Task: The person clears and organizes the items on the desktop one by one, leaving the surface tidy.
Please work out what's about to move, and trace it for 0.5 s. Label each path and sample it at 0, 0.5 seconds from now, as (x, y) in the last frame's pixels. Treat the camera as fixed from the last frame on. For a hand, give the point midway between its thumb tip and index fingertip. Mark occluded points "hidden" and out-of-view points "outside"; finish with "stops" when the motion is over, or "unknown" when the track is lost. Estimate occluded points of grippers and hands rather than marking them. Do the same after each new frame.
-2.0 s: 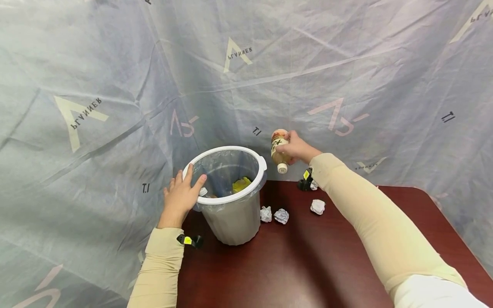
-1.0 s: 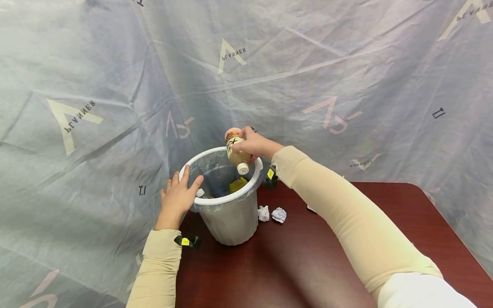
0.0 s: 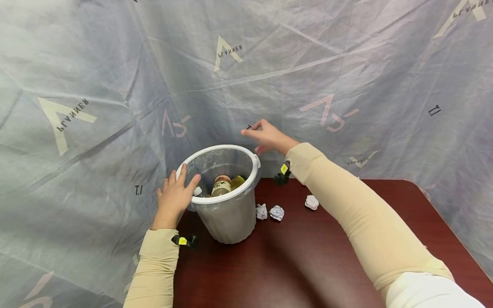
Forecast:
right hand: (249, 131) (291, 141)

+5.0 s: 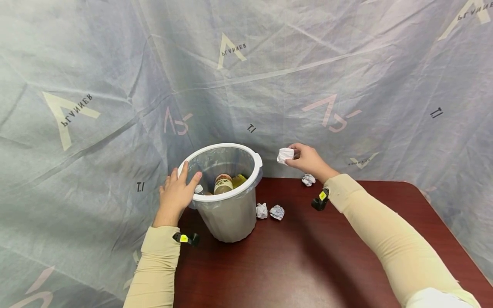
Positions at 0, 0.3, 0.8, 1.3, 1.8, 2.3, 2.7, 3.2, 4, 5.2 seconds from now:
crumpled white paper ball: (286, 156) (279, 154) (262, 151) (247, 155) hidden hidden hidden hidden hidden hidden
crumpled white paper ball: (277, 212) (277, 212) (277, 212) (277, 212) (277, 212) (277, 212) (277, 212) (277, 212) (276, 212) (278, 194)
right hand: (287, 157) (280, 154) (263, 153) (248, 155) (258, 150) (280, 166) (281, 188) (281, 208) (279, 213) (281, 196)

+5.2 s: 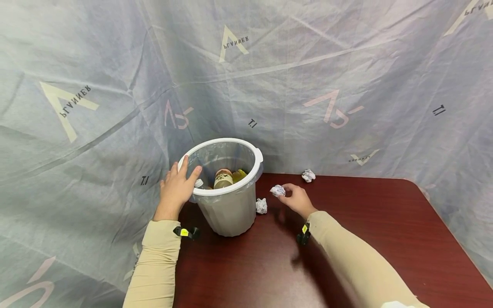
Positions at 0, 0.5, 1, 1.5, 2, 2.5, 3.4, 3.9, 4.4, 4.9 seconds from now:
crumpled white paper ball: (278, 191) (278, 187) (280, 179) (280, 168) (278, 157) (270, 150) (244, 152) hidden hidden hidden
right hand: (281, 192) (282, 188) (283, 181) (283, 170) (281, 159) (272, 152) (248, 154) (253, 149) (273, 153) (267, 188)

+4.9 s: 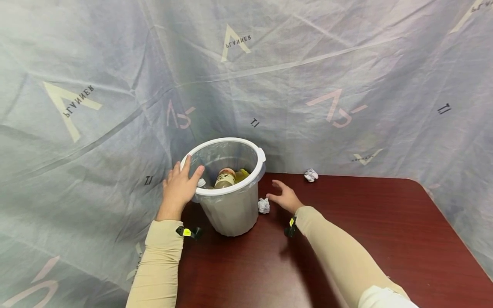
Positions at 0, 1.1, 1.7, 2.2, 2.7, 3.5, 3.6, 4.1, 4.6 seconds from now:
crumpled white paper ball: (263, 205) (266, 204) (271, 193) (274, 183) (277, 172) (274, 148) (273, 146) (261, 138) (246, 140)
right hand: (270, 188) (267, 203) (273, 191) (276, 181) (277, 169) (274, 146) (274, 144) (261, 136) (247, 137)

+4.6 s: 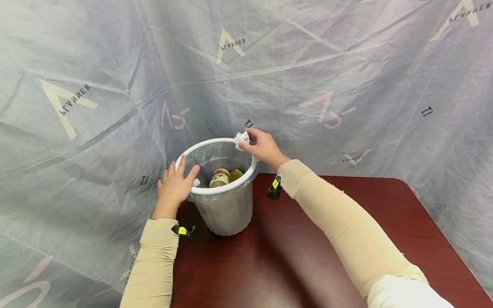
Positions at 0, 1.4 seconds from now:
right hand: (242, 137) (304, 155)

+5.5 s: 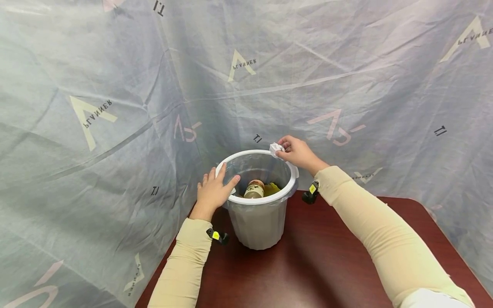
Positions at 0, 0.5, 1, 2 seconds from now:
gray trash bin with white rim: hidden hidden (260, 199) (281, 195)
crumpled white paper ball: (277, 150) (274, 188) hidden hidden
right hand: (278, 150) (279, 143) (287, 161) (311, 160)

